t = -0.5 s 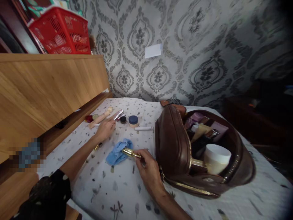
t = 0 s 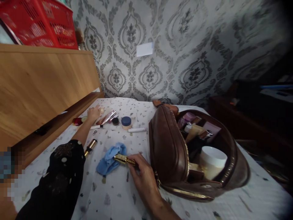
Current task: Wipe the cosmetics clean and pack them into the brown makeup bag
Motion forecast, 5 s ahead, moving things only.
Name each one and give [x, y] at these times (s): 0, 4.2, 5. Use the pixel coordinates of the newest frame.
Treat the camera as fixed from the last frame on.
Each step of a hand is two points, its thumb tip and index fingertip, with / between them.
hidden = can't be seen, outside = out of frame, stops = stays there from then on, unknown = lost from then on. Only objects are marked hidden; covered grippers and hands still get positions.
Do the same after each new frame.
small cream-colored round cosmetic: [101, 111] [137, 203] [181, 116]
left hand: [100, 109]/[100, 107] [176, 166]/[193, 156] [167, 163]/[192, 156]
right hand: [131, 165]/[125, 162] [124, 201]/[120, 186] [178, 122]/[172, 117]

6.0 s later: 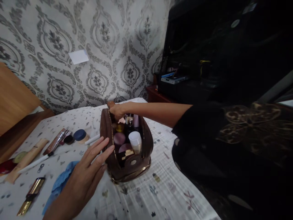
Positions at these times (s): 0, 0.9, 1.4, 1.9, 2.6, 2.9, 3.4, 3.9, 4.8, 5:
blue cleaning cloth: [60, 183] [60, 183] [60, 183] [60, 183] [64, 181] [59, 192] [77, 179] [66, 187] [62, 191] [68, 183]
gold and black lipstick: hidden hidden hidden hidden [79, 179] [80, 179] [82, 185] [76, 183] [80, 178] [81, 179]
left hand: [102, 163]/[114, 147] [103, 163]/[116, 147] [103, 162]/[115, 146] [103, 166]/[114, 147] [62, 187]/[66, 175] [58, 185]/[68, 175] [78, 170]/[86, 176] [66, 170]/[84, 172] [64, 170]/[79, 167] [72, 174]/[81, 172]

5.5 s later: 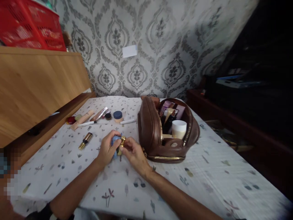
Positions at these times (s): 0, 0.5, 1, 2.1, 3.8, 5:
blue cleaning cloth: [116, 145] [113, 153] [111, 150] hidden [155, 149] [147, 140]
gold and black lipstick: [121, 145] [121, 152] [120, 153] [153, 146] hidden hidden
left hand: [121, 137]/[120, 139] [121, 140]/[118, 141] [116, 135]/[116, 139] [146, 134]/[149, 127] [146, 134]/[158, 125] [144, 133]/[151, 123]
right hand: [119, 147]/[122, 147] [117, 151]/[119, 151] [115, 156]/[116, 146] [153, 149]/[154, 127] unknown

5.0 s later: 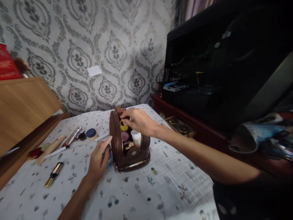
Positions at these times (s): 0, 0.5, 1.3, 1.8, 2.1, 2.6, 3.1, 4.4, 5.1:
blue cleaning cloth: [108, 155] [100, 161] [75, 143] [77, 152] [78, 160] [81, 180] [90, 155] [85, 165] [87, 163]
pink lip gloss with silver cap: [77, 134] [77, 134] [77, 134] [77, 134] [77, 134] [91, 163] [92, 162] [94, 162] [95, 163]
left hand: [108, 148]/[112, 138] [99, 150]/[101, 148] [72, 141]/[76, 134] [82, 136]/[80, 134] [78, 138]/[77, 135] [87, 167]/[90, 165] [89, 156]/[92, 149] [88, 171]/[92, 160] [86, 165]/[89, 161]
right hand: [124, 121]/[121, 122] [100, 189]/[96, 189] [91, 181]/[86, 182] [90, 182]/[85, 184] [89, 182]/[85, 184] [92, 169]/[94, 158] [95, 172]/[90, 167] [95, 170]/[93, 167] [92, 165]/[95, 158]

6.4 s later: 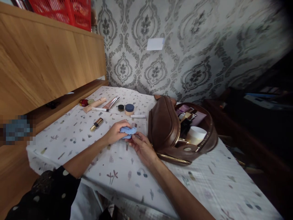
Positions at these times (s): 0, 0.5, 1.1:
blue cleaning cloth: [128, 132] [124, 130] [125, 138]
pink lip gloss with silver cap: [133, 137] [127, 138] [135, 130]
left hand: [128, 132]/[131, 129] [129, 124]/[126, 130] [131, 124]/[132, 132]
right hand: [131, 135]/[131, 134] [127, 138]/[126, 142] [130, 135]/[137, 131]

